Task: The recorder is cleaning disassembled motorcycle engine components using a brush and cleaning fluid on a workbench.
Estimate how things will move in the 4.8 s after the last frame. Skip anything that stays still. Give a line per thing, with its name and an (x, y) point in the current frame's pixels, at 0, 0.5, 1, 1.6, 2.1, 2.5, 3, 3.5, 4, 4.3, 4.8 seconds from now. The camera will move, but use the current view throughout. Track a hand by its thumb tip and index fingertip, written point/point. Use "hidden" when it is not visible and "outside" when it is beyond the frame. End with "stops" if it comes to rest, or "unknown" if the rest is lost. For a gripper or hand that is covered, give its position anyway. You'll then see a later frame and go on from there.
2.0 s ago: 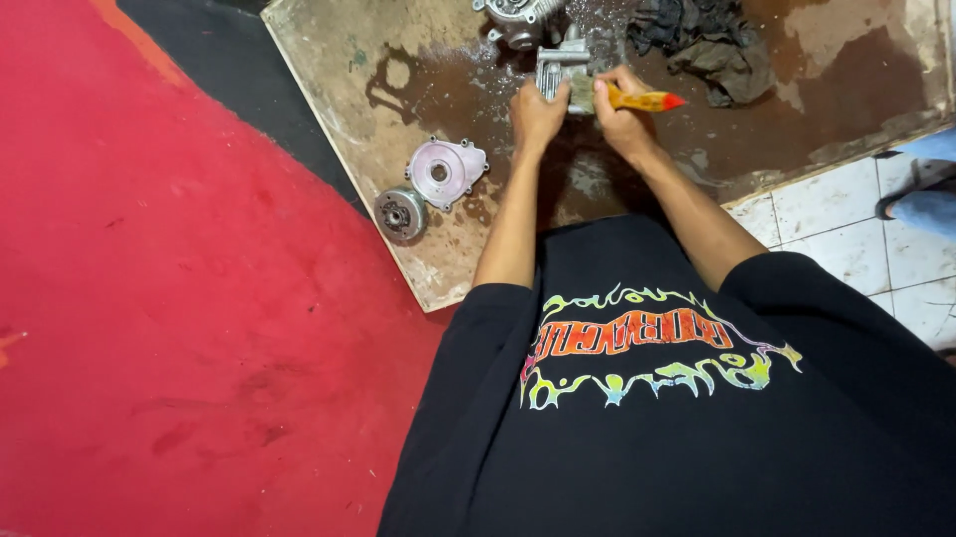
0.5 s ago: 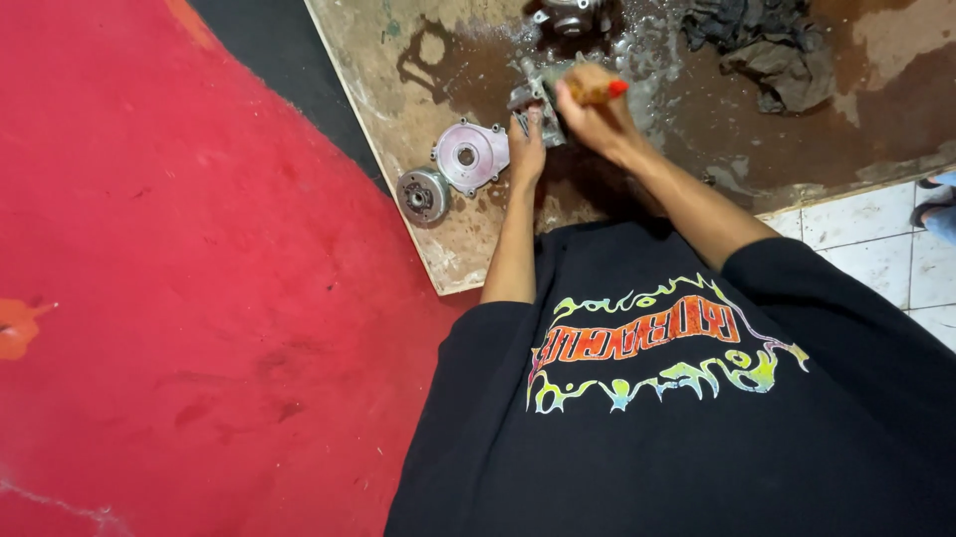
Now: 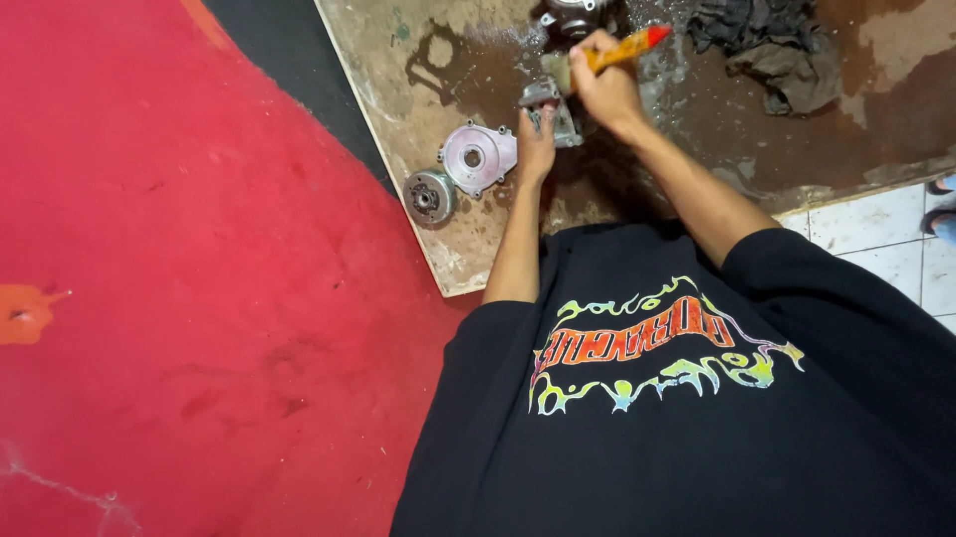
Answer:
finned metal engine cylinder block: (550, 110) (567, 107) (575, 101) (567, 105) (561, 110) (559, 117) (559, 121) (565, 119) (571, 119) (600, 128) (593, 130)
yellow paintbrush with red tip: (609, 55) (641, 70) (657, 88) (682, 84) (631, 87) (631, 104) (649, 100) (613, 111) (691, 84) (703, 99) (669, 93)
left hand: (548, 107)/(539, 98) (560, 105)/(546, 98) (545, 104)/(540, 98) (537, 112)/(534, 108) (538, 123)/(531, 119) (545, 124)/(524, 118) (564, 124)/(515, 129) (578, 124)/(528, 123) (563, 123)/(525, 130) (586, 129)/(561, 123) (577, 126)/(554, 122)
right hand: (576, 56)/(581, 59) (617, 66)/(620, 69) (628, 87)/(636, 98) (649, 79)/(656, 83) (598, 103)/(604, 90) (605, 110)/(597, 92) (619, 111)/(622, 103) (597, 121)/(599, 115) (658, 89)/(658, 78) (674, 92)/(674, 81) (638, 112)/(633, 99)

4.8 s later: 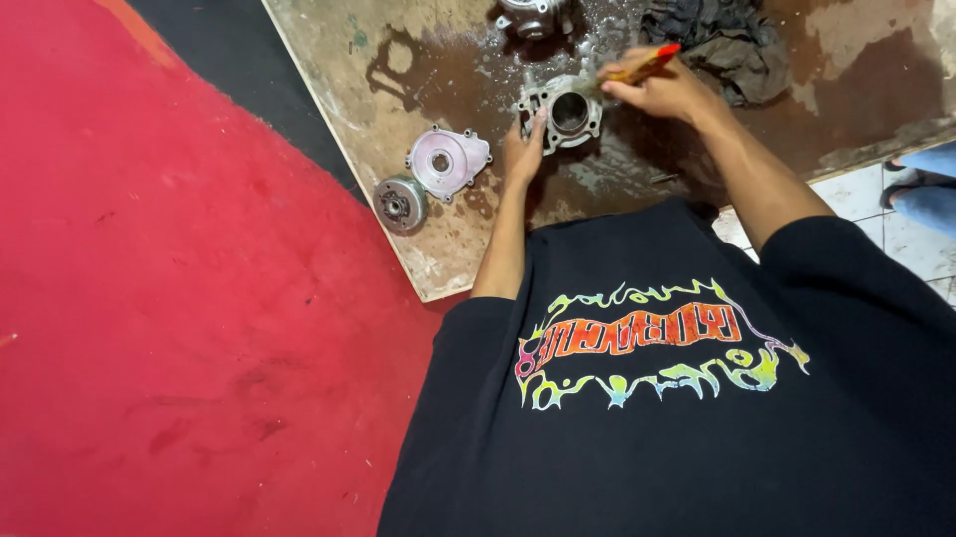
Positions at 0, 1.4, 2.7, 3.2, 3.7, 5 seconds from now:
finned metal engine cylinder block: (562, 115) (558, 96) (566, 101) (558, 100) (544, 95) (533, 97)
yellow paintbrush with red tip: (633, 72) (617, 101) (639, 92) (633, 98) (609, 69) (614, 57)
left hand: (545, 112)/(522, 111) (549, 134)/(526, 100) (591, 126)/(559, 70) (581, 126)/(555, 73) (568, 117)/(534, 68) (558, 127)/(548, 105)
right hand: (605, 93)/(598, 80) (593, 94)/(597, 93) (618, 114)/(619, 112) (609, 117)/(609, 112) (578, 82)/(579, 83) (583, 60)/(582, 59)

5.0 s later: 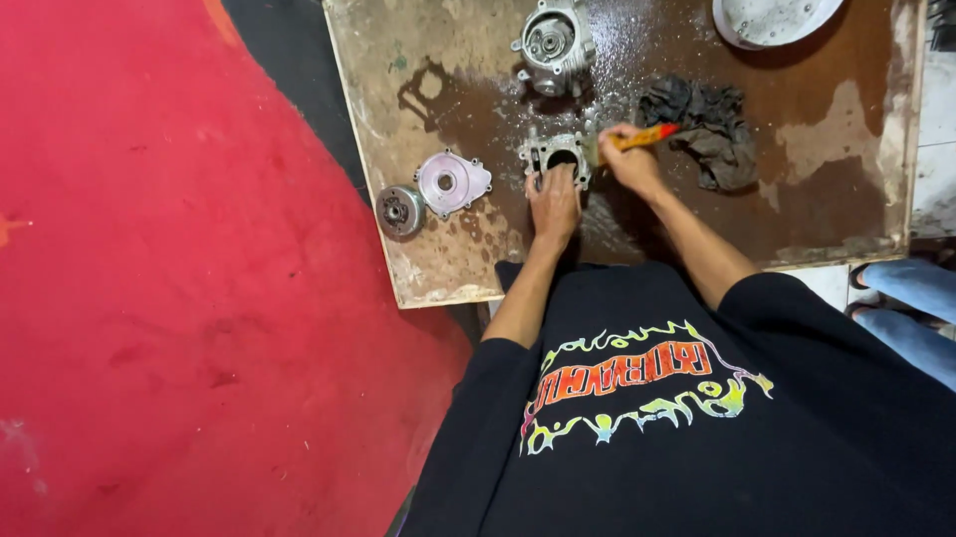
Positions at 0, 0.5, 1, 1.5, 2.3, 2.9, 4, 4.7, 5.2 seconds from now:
finned metal engine cylinder block: (557, 160) (537, 166) (541, 153) (497, 214) (546, 163) (547, 175) (533, 182) (529, 199) (537, 198)
yellow paintbrush with red tip: (633, 140) (714, 175) (706, 120) (679, 124) (610, 133) (604, 141) (656, 187) (664, 104) (689, 138)
left hand: (574, 189)/(569, 168) (563, 187)/(546, 177) (499, 146)/(516, 152) (440, 209)/(479, 174) (491, 164)/(523, 135) (484, 172)/(524, 143) (479, 206)/(502, 188) (454, 220)/(489, 171) (480, 216)/(509, 204)
right hand: (606, 137)/(605, 137) (679, 168)/(678, 165) (684, 112)/(686, 109) outside (556, 161)/(554, 150) (550, 175)/(545, 171) (579, 179)/(582, 171) (609, 119)/(604, 124) (599, 153)/(597, 147)

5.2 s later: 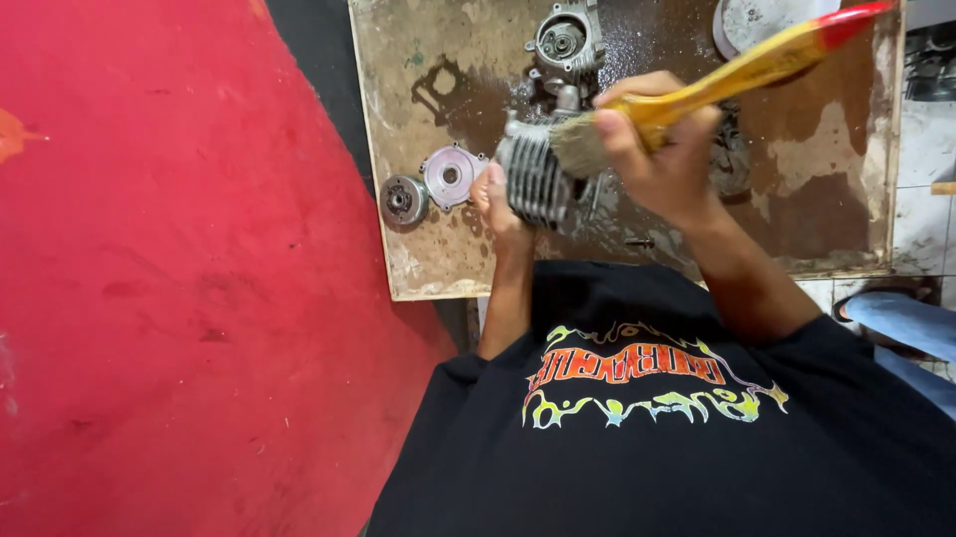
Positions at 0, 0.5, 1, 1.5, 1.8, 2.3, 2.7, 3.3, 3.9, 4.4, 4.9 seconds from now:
finned metal engine cylinder block: (544, 169) (572, 184) (586, 185) (586, 189) (582, 187) (579, 195) (583, 199) (585, 206) (589, 215) stops
yellow paintbrush with red tip: (702, 92) (621, 73) (668, 75) (646, 89) (664, 82) (657, 77) (646, 95) (663, 95) (671, 108) (678, 111) (687, 116)
left hand: (486, 180)/(515, 172) (525, 177)/(527, 198) (546, 178)/(538, 206) (547, 178)/(538, 204) (537, 173)/(536, 199) (529, 180)/(529, 205) (538, 186)/(538, 205) (533, 194)/(537, 209) (534, 197)/(551, 208) (533, 198)/(552, 202) (531, 208)/(551, 208)
right hand: (613, 102)/(611, 100) (591, 99)/(602, 109) (632, 104)/(630, 106) (619, 99)/(626, 115) (634, 87)/(633, 101) (631, 79)/(640, 100) (620, 105)/(618, 122) (632, 107)/(630, 120) (638, 114)/(641, 127) (647, 115)/(644, 130) (654, 120)/(649, 128)

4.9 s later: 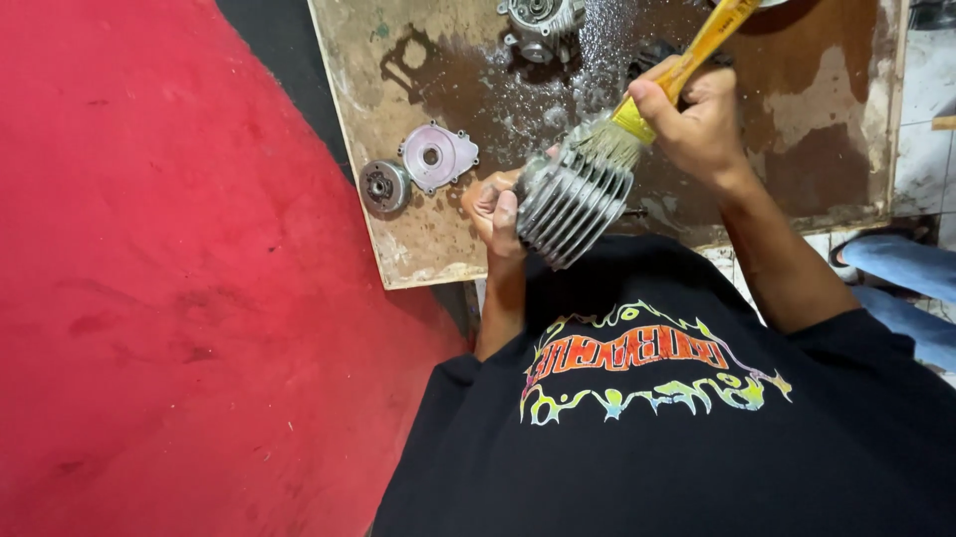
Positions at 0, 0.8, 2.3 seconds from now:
finned metal engine cylinder block: (572, 204) (558, 186) (590, 202)
yellow paintbrush with red tip: (672, 81) (703, 81) (597, 116)
left hand: (509, 195)/(532, 192) (494, 175)/(506, 190) (560, 274)/(535, 155)
right hand: (637, 87)/(631, 96) (684, 74)/(661, 86) (601, 174)/(572, 164)

